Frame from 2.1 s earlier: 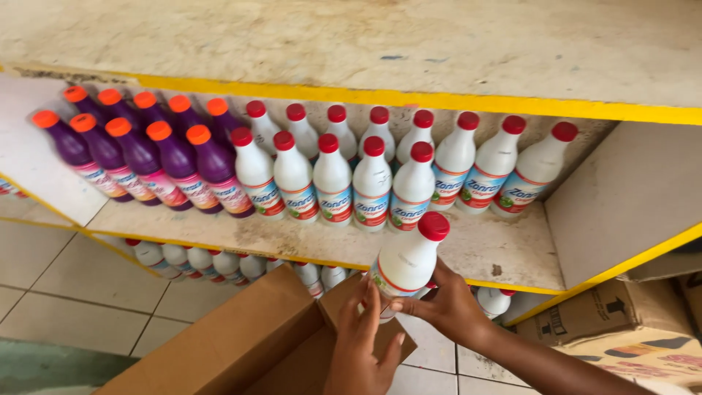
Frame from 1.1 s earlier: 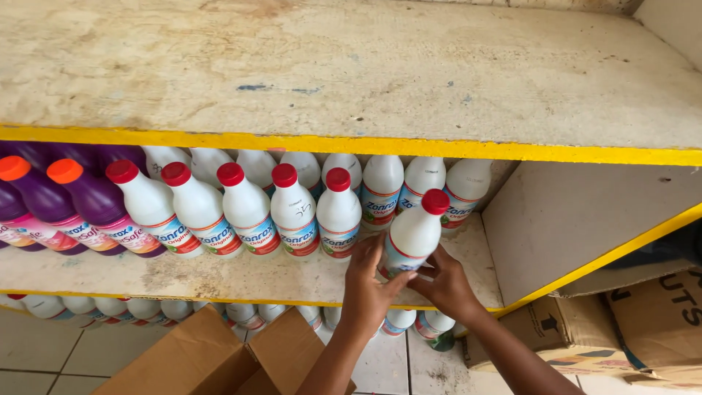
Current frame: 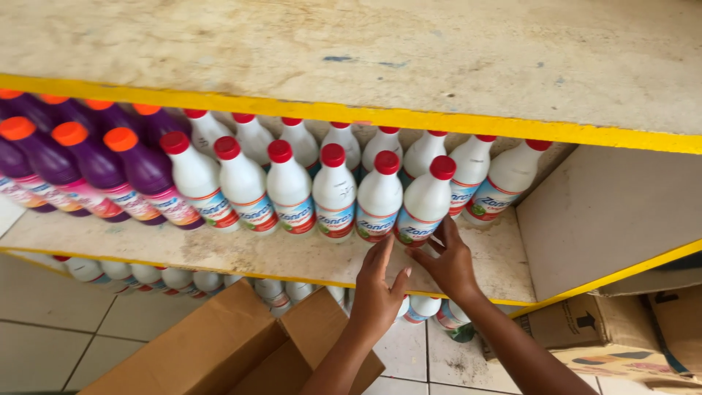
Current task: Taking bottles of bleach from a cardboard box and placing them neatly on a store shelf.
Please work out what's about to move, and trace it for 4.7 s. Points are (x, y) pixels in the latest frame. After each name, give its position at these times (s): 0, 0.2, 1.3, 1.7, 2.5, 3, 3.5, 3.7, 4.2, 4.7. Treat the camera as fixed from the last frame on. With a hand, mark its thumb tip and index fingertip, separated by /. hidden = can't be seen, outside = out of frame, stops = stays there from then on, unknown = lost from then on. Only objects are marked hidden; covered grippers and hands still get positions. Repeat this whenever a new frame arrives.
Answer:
white bleach bottle with red cap: hidden hidden outside outside (210, 390) (417, 278) (469, 229) (460, 224) (455, 213) (466, 214)
left hand: (407, 270)/(391, 231) (374, 292)/(357, 252) unknown
right hand: (408, 251)/(438, 206) (412, 261)/(444, 219) outside outside outside/(230, 371) (422, 328)/(437, 283) (467, 264)/(487, 236) (459, 258)/(478, 231) (451, 245)/(472, 227) (452, 252)/(481, 225)

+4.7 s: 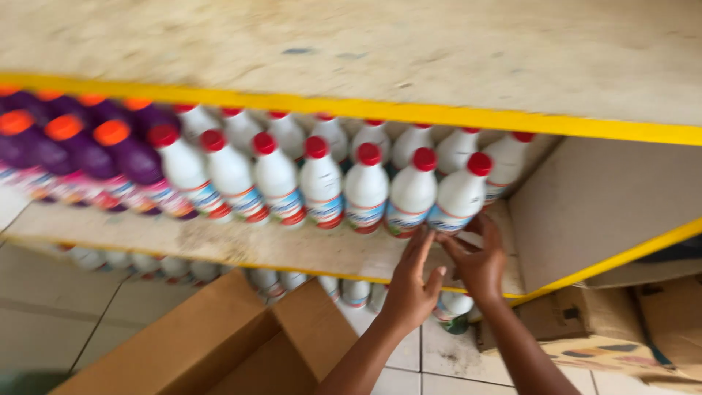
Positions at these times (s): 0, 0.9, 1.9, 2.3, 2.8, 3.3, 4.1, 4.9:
white bleach bottle with red cap: outside outside outside outside (174, 350) (426, 251) (502, 203) (495, 192)
left hand: (439, 269)/(429, 229) outside outside outside (161, 390)/(142, 339) (398, 297)/(387, 249) (477, 266)/(472, 224) (472, 260)/(466, 219)
right hand: (442, 238)/(471, 211) outside outside outside (203, 393)/(204, 327) (413, 305)/(426, 249) (480, 237)/(500, 213) (470, 223)/(496, 204)

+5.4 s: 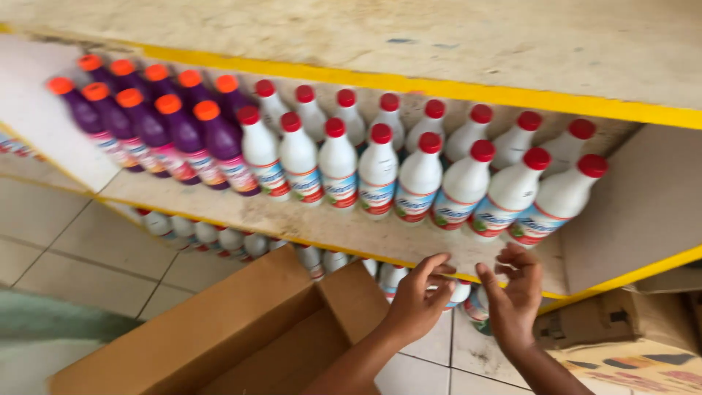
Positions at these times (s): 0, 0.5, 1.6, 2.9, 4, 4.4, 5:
white bleach bottle with red cap: outside outside outside (275, 332) (573, 236) (555, 227) (540, 228)
left hand: (452, 287)/(447, 259) outside outside (266, 359)/(258, 313) (555, 251)/(544, 221) (540, 246)/(531, 217) (514, 252)/(505, 219)
right hand: (482, 269)/(512, 252) outside/(219, 379) outside (291, 365)/(275, 310) (563, 266)/(575, 227) (546, 254)/(563, 220) (523, 256)/(550, 228)

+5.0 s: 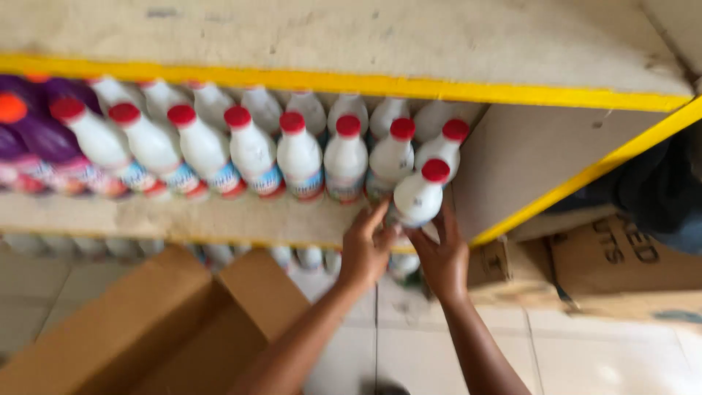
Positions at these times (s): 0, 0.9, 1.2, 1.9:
open brown cardboard box: (175, 329) (128, 390) outside outside
left hand: (396, 224)/(387, 192) outside unknown
right hand: (405, 227)/(428, 196) (274, 305)/(281, 262) (273, 317)/(275, 285) (240, 382)/(215, 359)

